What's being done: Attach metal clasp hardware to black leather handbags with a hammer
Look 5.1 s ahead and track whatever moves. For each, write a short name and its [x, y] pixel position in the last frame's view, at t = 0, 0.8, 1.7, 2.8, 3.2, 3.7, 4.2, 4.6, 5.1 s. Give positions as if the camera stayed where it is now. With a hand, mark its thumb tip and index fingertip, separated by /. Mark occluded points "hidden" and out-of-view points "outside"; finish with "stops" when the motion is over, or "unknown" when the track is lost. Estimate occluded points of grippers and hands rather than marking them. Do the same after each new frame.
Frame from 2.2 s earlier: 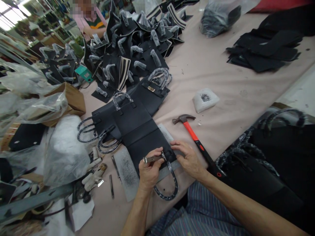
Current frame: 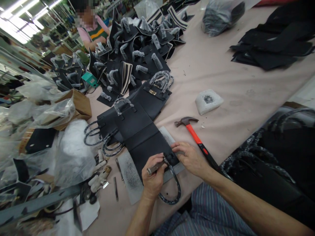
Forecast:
metal two-prong punch tool: [156, 167] [158, 164] [145, 160] [142, 159] [143, 159] [145, 159] [147, 158] [147, 157] [147, 159]
left hand: [165, 164]/[164, 162] [165, 162]/[165, 159] [153, 160]/[151, 155] [147, 158]/[147, 156] [150, 160]/[149, 157] [152, 160]/[151, 157] [155, 159]/[153, 156] [155, 157]/[153, 155] [155, 160]/[153, 157]
right hand: [180, 156]/[172, 153] [183, 159]/[172, 153] [177, 160]/[171, 148] [167, 166]/[166, 163] [168, 166]/[167, 163] [168, 166]/[166, 162] [171, 168]/[166, 163] [172, 166]/[161, 147] [172, 168]/[162, 145]

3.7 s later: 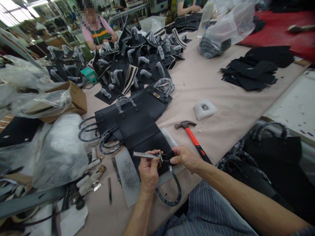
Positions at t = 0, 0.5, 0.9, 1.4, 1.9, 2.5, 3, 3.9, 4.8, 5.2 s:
metal two-prong punch tool: [149, 156] [151, 155] [151, 154] [150, 156] [151, 154] [151, 153] [150, 149] [150, 145] [149, 143] [149, 141]
black leather handbag panel with wrapped handles: [141, 135] [142, 134] [143, 134] [143, 135] [144, 136] [144, 135] [143, 130] [142, 129] [140, 127] [140, 127]
left hand: [157, 156]/[154, 154] [160, 156]/[157, 154] [159, 155]/[156, 153] [159, 157]/[157, 154] [161, 156]/[157, 154] [161, 155]/[158, 152] [159, 148]/[155, 148] [159, 144]/[156, 145] [156, 142]/[154, 143] [157, 139]/[154, 142]
right hand: [171, 163]/[169, 160] [175, 165]/[170, 161] [176, 164]/[163, 146] [176, 165]/[164, 144] [175, 168]/[169, 142] [175, 164]/[170, 142] [173, 159]/[171, 139] [171, 154]/[170, 138] [172, 151]/[168, 135] [171, 152]/[170, 135]

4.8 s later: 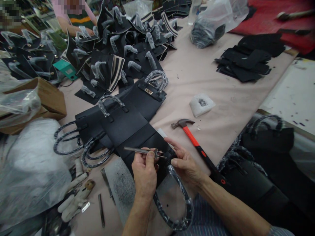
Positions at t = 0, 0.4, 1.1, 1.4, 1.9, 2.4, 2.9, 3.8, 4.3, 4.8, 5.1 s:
metal two-prong punch tool: [143, 151] [144, 149] [149, 152] [158, 153] [163, 157] [164, 157] [166, 155] [163, 154] [155, 156] [153, 157] [148, 157]
left hand: [152, 150]/[149, 150] [152, 147]/[149, 149] [157, 154]/[156, 150] [163, 156]/[164, 152] [168, 160]/[169, 156] [169, 160]/[170, 156] [170, 160]/[170, 154] [169, 160]/[168, 154] [165, 157]/[162, 153] [166, 158]/[161, 154] [160, 153]/[154, 152]
right hand: [172, 162]/[165, 139] [171, 163]/[168, 140] [172, 163]/[168, 142] [177, 167]/[168, 146] [200, 158]/[189, 148] [209, 155]/[200, 150] [203, 158]/[201, 149] [193, 145]/[193, 151] [191, 147]/[194, 152] stops

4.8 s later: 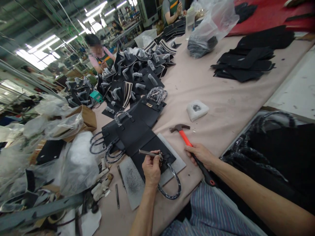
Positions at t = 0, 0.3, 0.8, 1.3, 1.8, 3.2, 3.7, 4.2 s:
metal two-prong punch tool: [150, 154] [147, 154] [149, 153] [152, 160] [157, 161] [157, 163] [160, 157] [162, 156]
left hand: [159, 154]/[157, 152] [155, 151]/[153, 151] [159, 153]/[153, 151] [160, 159]/[157, 155] [164, 160]/[162, 157] [164, 161]/[162, 158] [164, 158]/[166, 156] [165, 159]/[167, 156]
right hand: [184, 147]/[188, 152] [185, 147]/[188, 153] [184, 147]/[188, 152] [185, 147]/[188, 151] [185, 147]/[188, 151] [184, 148]/[187, 151] [184, 148]/[187, 151] [185, 144]/[184, 146]

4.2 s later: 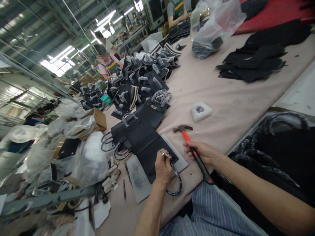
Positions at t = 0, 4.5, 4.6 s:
metal two-prong punch tool: [165, 155] [99, 232] outside
red and black claw hammer: [192, 148] [147, 193] [147, 193]
left hand: [167, 158]/[169, 155] [100, 234]/[107, 225] outside/[106, 228]
right hand: [187, 145]/[186, 146] [176, 165]/[170, 155] [176, 165]/[170, 156]

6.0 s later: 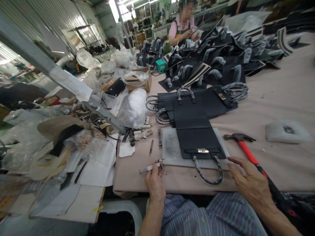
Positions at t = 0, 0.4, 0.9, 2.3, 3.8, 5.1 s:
metal two-prong punch tool: [150, 168] [154, 167] [159, 169] [171, 167] [170, 169] hidden
red and black claw hammer: [256, 165] [256, 165] [262, 160] hidden [129, 154] hidden
left hand: [156, 163]/[156, 162] [159, 165]/[157, 161] [155, 169]/[158, 164] [175, 171]/[177, 179] [170, 170]/[177, 185] unknown
right hand: [230, 165]/[228, 159] [260, 164]/[268, 165] [249, 161]/[254, 162] [229, 162]/[229, 166] [192, 168]/[196, 174] unknown

